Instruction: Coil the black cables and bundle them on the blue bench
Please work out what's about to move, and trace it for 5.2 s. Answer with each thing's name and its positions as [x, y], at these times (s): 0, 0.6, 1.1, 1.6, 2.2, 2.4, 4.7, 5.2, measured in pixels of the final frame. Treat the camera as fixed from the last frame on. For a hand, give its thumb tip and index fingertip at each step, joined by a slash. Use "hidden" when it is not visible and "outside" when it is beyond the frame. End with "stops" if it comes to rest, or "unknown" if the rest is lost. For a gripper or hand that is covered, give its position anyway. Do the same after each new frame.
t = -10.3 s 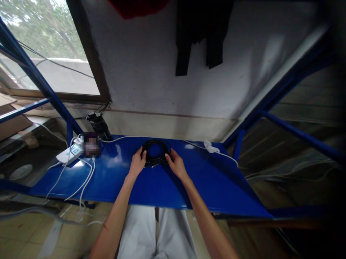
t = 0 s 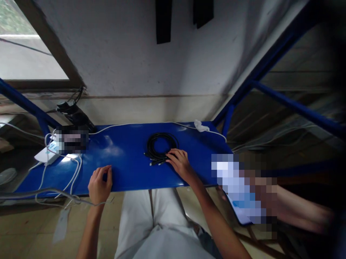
left hand: [111, 169]/[112, 166] [106, 170]/[106, 167] [101, 171]/[101, 168] [109, 213]/[110, 217] [164, 159]/[166, 152] [164, 161]/[166, 153] [161, 161]/[162, 153] [161, 157]/[164, 155]
right hand: [168, 160]/[165, 155] [174, 170]/[176, 157] [184, 174]/[184, 168] [174, 163]/[179, 151] [178, 166]/[181, 157] [182, 173]/[184, 166] [185, 165]/[185, 154] [165, 157]/[160, 152]

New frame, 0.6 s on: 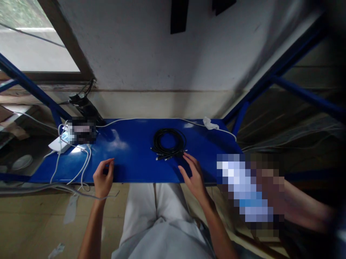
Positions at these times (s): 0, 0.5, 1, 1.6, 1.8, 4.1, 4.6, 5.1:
left hand: [114, 162]/[114, 159] [110, 162]/[109, 160] [119, 202]/[119, 205] [171, 154]/[173, 148] [171, 156]/[173, 149] [167, 157]/[169, 149] [168, 153]/[171, 151] [169, 153]/[171, 150]
right hand: [181, 166]/[183, 154] [191, 170]/[191, 165] [181, 159]/[186, 147] [185, 162]/[188, 154] [189, 170]/[191, 163] [194, 161]/[195, 150] [171, 153]/[167, 148] [173, 152]/[168, 148]

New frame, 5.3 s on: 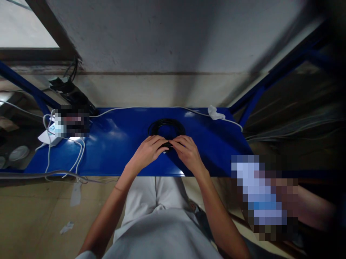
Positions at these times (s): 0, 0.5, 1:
single coiled black cable: [166, 132] [153, 124] [130, 141]
left hand: [168, 149]/[170, 142] [151, 145]/[155, 137] [124, 156]/[126, 148]
right hand: [174, 145]/[167, 142] [164, 142]/[154, 138] [135, 150]/[130, 151]

